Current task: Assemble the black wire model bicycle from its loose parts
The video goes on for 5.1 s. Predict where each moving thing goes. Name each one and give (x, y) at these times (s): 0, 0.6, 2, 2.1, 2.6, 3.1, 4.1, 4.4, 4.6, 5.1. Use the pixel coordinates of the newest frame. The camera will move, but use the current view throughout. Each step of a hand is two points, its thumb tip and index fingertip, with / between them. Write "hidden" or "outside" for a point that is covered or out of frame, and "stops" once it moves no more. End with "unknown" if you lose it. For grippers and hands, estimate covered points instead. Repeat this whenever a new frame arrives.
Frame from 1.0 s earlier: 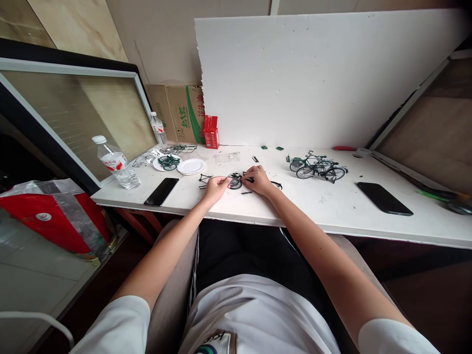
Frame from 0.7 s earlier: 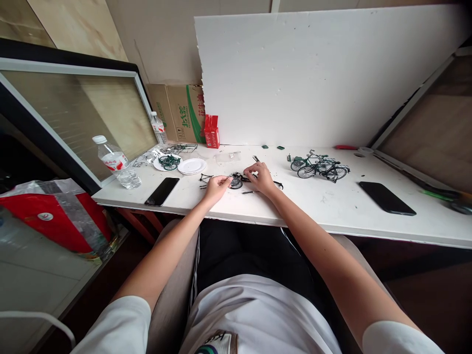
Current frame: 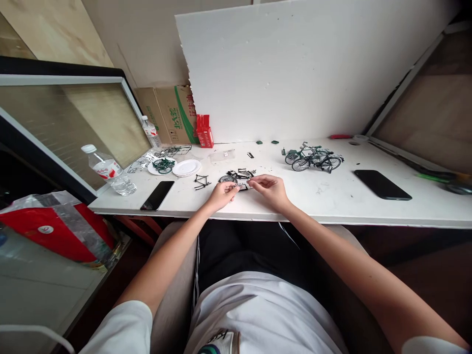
small black pedal crank piece: (247, 182) (244, 188) stops
right hand: (251, 183)/(251, 182) (248, 188)/(248, 190) (245, 189)/(246, 191) (245, 189)/(246, 191) (246, 187)/(248, 187) (246, 189)/(247, 191) (246, 189)/(245, 187) (251, 181)/(246, 188) stops

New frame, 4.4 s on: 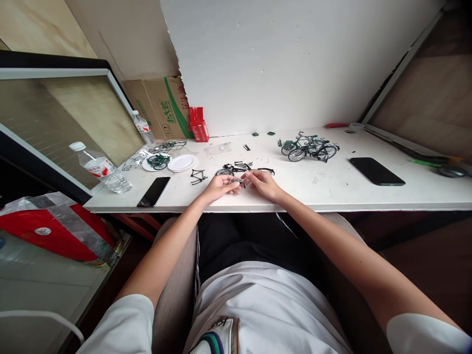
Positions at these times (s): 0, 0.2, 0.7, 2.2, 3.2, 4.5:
small black pedal crank piece: (243, 184) (243, 183) (240, 183) (232, 175) stops
left hand: (241, 183)/(240, 181) (241, 182)/(239, 181) (240, 180)/(238, 181) (228, 172)/(230, 171) stops
right hand: (247, 173)/(242, 181) (251, 168)/(244, 181) (251, 168)/(244, 184) (239, 169)/(235, 169) (238, 171)/(238, 174) (243, 172)/(241, 173)

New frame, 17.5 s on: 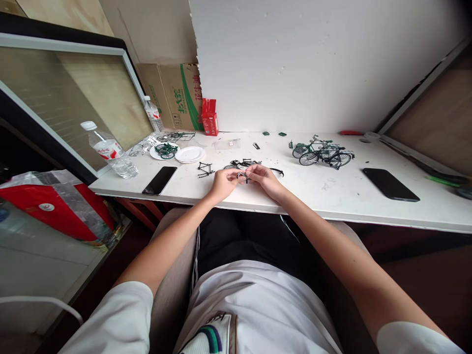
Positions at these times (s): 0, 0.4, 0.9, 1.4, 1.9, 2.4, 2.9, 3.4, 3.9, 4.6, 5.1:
small black screwdriver: hidden (248, 179) (254, 171) (262, 161) (255, 167) (253, 168) stops
left hand: (247, 177)/(246, 172) (244, 172)/(241, 168) (240, 168)/(238, 167) (243, 171)/(241, 169) (244, 173)/(242, 171) stops
right hand: (247, 172)/(248, 174) (251, 169)/(247, 171) (256, 171)/(250, 170) (259, 163)/(263, 156) (260, 164)/(259, 163) (257, 165)/(256, 164) (257, 165)/(255, 165) (258, 167)/(253, 168) stops

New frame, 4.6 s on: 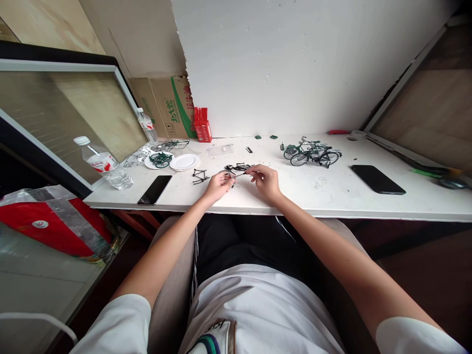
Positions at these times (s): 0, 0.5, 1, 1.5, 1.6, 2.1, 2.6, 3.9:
right hand: (253, 173)/(246, 174) (251, 171)/(246, 173) (247, 172)/(243, 172) (244, 174)/(243, 177) (244, 173)/(244, 179) (244, 173)/(249, 184) (242, 177)/(245, 180) (242, 177)/(244, 181)

